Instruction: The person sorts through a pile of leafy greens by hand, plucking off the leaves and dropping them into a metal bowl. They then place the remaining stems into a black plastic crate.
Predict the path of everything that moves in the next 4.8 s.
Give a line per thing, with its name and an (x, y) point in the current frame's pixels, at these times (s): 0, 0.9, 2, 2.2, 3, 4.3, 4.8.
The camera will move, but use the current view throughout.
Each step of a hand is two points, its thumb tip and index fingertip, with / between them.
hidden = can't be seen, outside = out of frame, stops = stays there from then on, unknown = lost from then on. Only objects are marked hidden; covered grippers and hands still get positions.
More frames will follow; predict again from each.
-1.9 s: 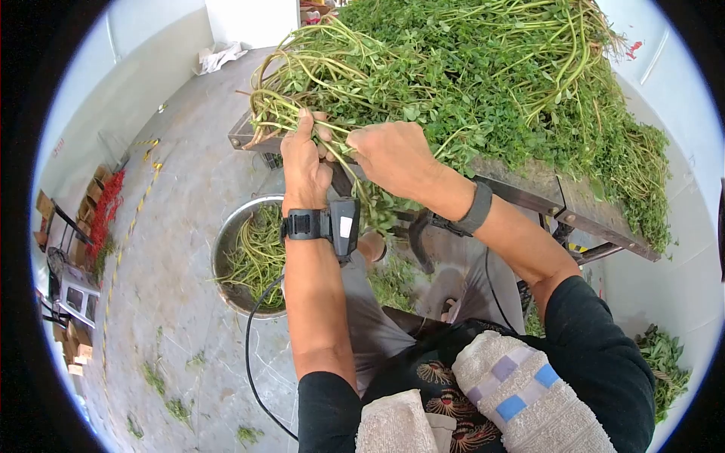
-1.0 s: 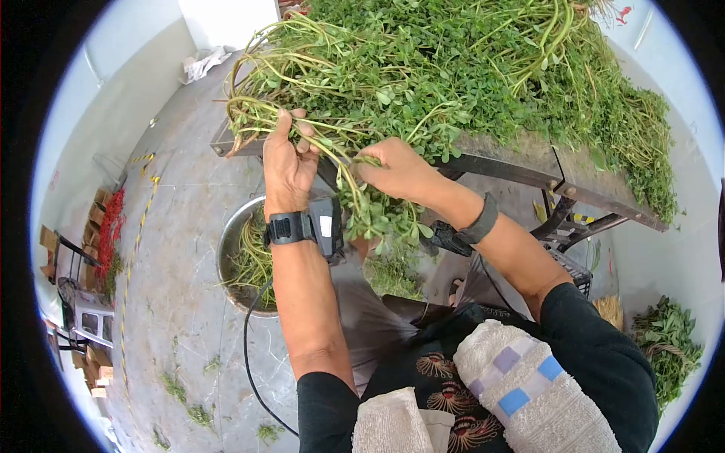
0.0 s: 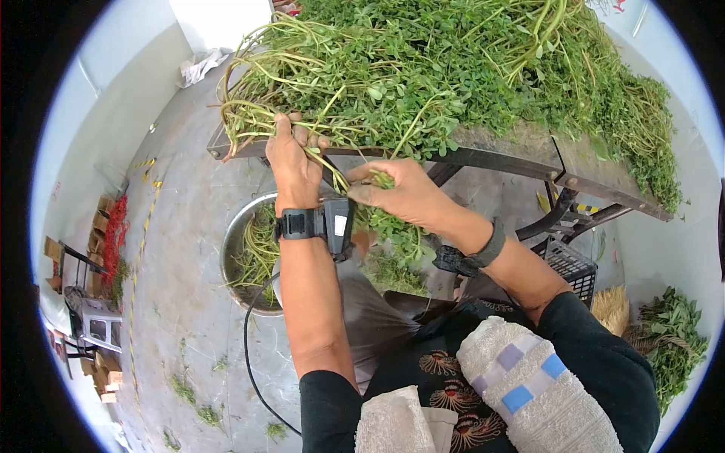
handful of leafy sprigs: (393, 224) (388, 229) (411, 233) (426, 241) (476, 170) (480, 234) (530, 207)
left hand: (278, 113)/(298, 116) (280, 122)/(302, 122) (332, 133)/(320, 141) (347, 149)/(314, 147) (443, 201)/(438, 203) (485, 206)/(487, 200) (477, 205)/(480, 194)
right hand: (353, 193)/(352, 183) (348, 202)/(349, 203) (392, 191)/(382, 196) (415, 204)/(405, 206) (465, 197)/(465, 183) (463, 189)/(455, 192) (546, 188)/(538, 190)

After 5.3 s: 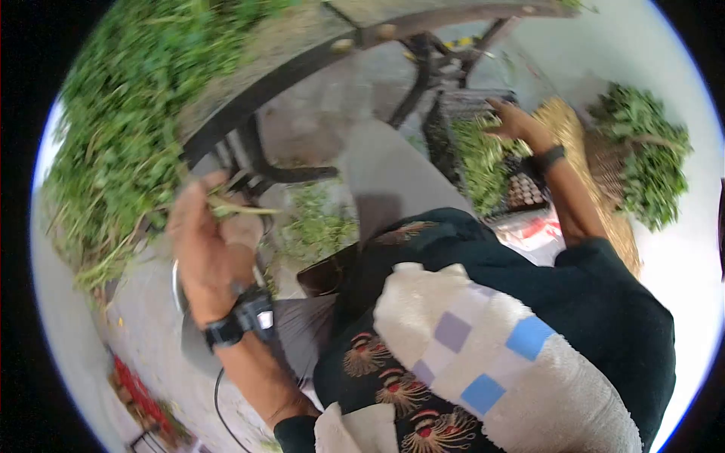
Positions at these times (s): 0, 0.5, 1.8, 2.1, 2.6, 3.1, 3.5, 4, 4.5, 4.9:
bunch of long green stems: (113, 258) (113, 258) (113, 258) (113, 258) (111, 251) (112, 256) (113, 252) (111, 253) (115, 245) (104, 246)
short bare stem: (244, 208) (247, 209) (358, 70) hidden hidden hidden hidden hidden hidden hidden
left hand: (192, 186)/(213, 178) (214, 189)/(238, 179) (114, 340)/(110, 341) (78, 300)/(76, 288) (105, 272)/(109, 261) (99, 276)/(113, 267) (110, 262)/(120, 254) (104, 266)/(119, 259) (107, 264)/(126, 268) (92, 309)/(89, 321)
right hand: (482, 120)/(483, 100) (233, 195)/(239, 205) (357, 105)/(350, 92) (249, 135)/(241, 121) (112, 234)/(108, 226) (122, 276)/(125, 262) (99, 272)/(109, 260) (85, 280)/(87, 268) (80, 266)/(82, 252) (75, 273)/(76, 264)

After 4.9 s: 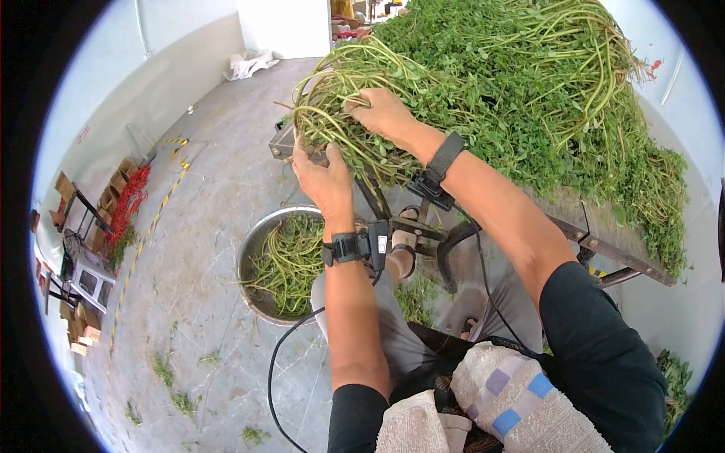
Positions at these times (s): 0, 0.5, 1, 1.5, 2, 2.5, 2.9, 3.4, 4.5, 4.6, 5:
bunch of long green stems: (338, 136) (326, 133) (329, 138) (326, 141) (325, 141) (325, 137) (331, 137) (341, 140) (350, 155) (350, 159) (350, 161)
handful of leafy sprigs: hidden hidden hidden hidden hidden (386, 175) (357, 173) (460, 187) (485, 208) (475, 210) (458, 217)
left hand: (326, 143)/(301, 137) (336, 138)/(329, 139) (349, 156)/(347, 158) (343, 162)/(345, 161) (339, 161)/(341, 157) (329, 146)/(343, 152) (333, 148)/(344, 153) (360, 148)/(365, 170) (398, 178)/(396, 186) (399, 186)/(400, 192) (399, 190)/(400, 194)
right hand: (352, 114)/(351, 112) (324, 124)/(339, 129) (339, 125)/(333, 125) (353, 152)/(359, 154) (350, 143)/(356, 145) (353, 150)/(347, 149) (347, 181)/(355, 177) (437, 165)/(442, 171) (479, 193)/(476, 185) (470, 194)/(468, 190) (450, 185)/(455, 187)

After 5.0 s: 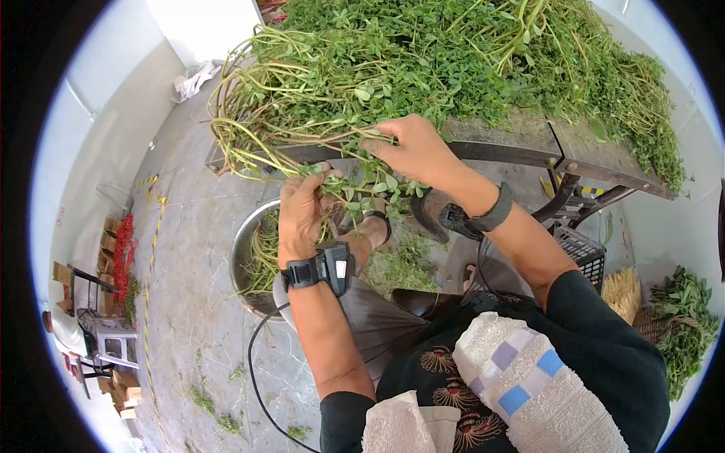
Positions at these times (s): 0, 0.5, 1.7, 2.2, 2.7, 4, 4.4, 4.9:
handful of leafy sprigs: (387, 179) (379, 197) (409, 222) (397, 223) (401, 237) (339, 229) (425, 226) (443, 221)
left hand: (321, 169)/(325, 172) (319, 168)/(333, 162) (303, 157)/(321, 165) (305, 156)/(322, 163) (304, 157)/(319, 164) (298, 156)/(310, 164) (311, 135)/(320, 150) (303, 155)/(315, 164)
right hand: (366, 149)/(378, 147) (355, 170)/(363, 161) (376, 193)/(373, 201) (374, 222)/(374, 217) (387, 225)/(377, 219) (333, 198)/(340, 205) (403, 200)/(400, 204) (420, 192)/(416, 194)

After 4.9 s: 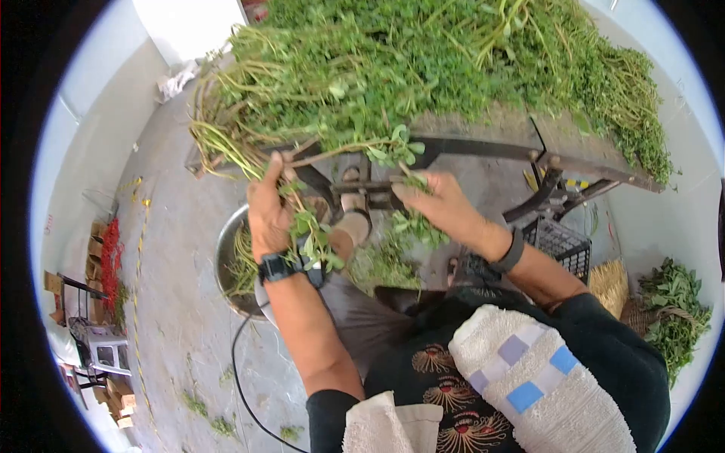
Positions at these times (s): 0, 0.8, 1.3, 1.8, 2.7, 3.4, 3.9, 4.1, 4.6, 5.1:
bunch of long green stems: (244, 159) (239, 162) (242, 163) (243, 161) (242, 159) (232, 162) (231, 162) (229, 164) (232, 166) (244, 163)
handful of leafy sprigs: (419, 219) (358, 221) (373, 213) (353, 211) (341, 214) (332, 188) (324, 204) (314, 205) (387, 227) (566, 248)
left hand: (278, 155)/(290, 163) (279, 161)/(291, 172) (280, 160)/(292, 165) (282, 157)/(295, 164) (275, 157)/(291, 164) (265, 160)/(283, 171) (264, 162)/(278, 164) (260, 163)/(274, 170) (257, 167)/(269, 169) (288, 186)/(285, 168)
right hand: (395, 190)/(392, 192) (315, 181)/(321, 170) (344, 186)/(351, 180) (340, 181)/(345, 183) (325, 193)/(332, 192) (303, 162)/(311, 150) (295, 177)/(308, 169) (292, 172)/(301, 167) (349, 194)/(350, 203) (572, 221)/(573, 223)

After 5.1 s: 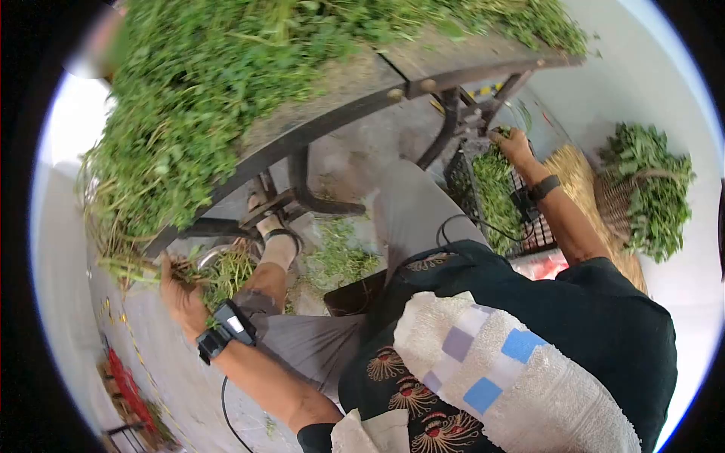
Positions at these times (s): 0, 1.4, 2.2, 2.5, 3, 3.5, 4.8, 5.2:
bunch of long green stems: (142, 270) (111, 302) (119, 280) (116, 279) (115, 286) (113, 281) (112, 273) (112, 273)
left hand: (183, 265)/(175, 250) (131, 277)/(127, 269) (118, 264)/(124, 254) (118, 264)/(123, 254) (116, 262)/(120, 255) (123, 266)/(125, 255) (81, 213)/(97, 197) (94, 201)/(101, 199)
right hand: (489, 134)/(493, 135) (121, 230)/(124, 222) (127, 258)/(144, 256) (135, 251)/(147, 246) (88, 231)/(96, 229) (95, 221)/(102, 225) (121, 162)/(110, 160) (76, 147)/(85, 130)

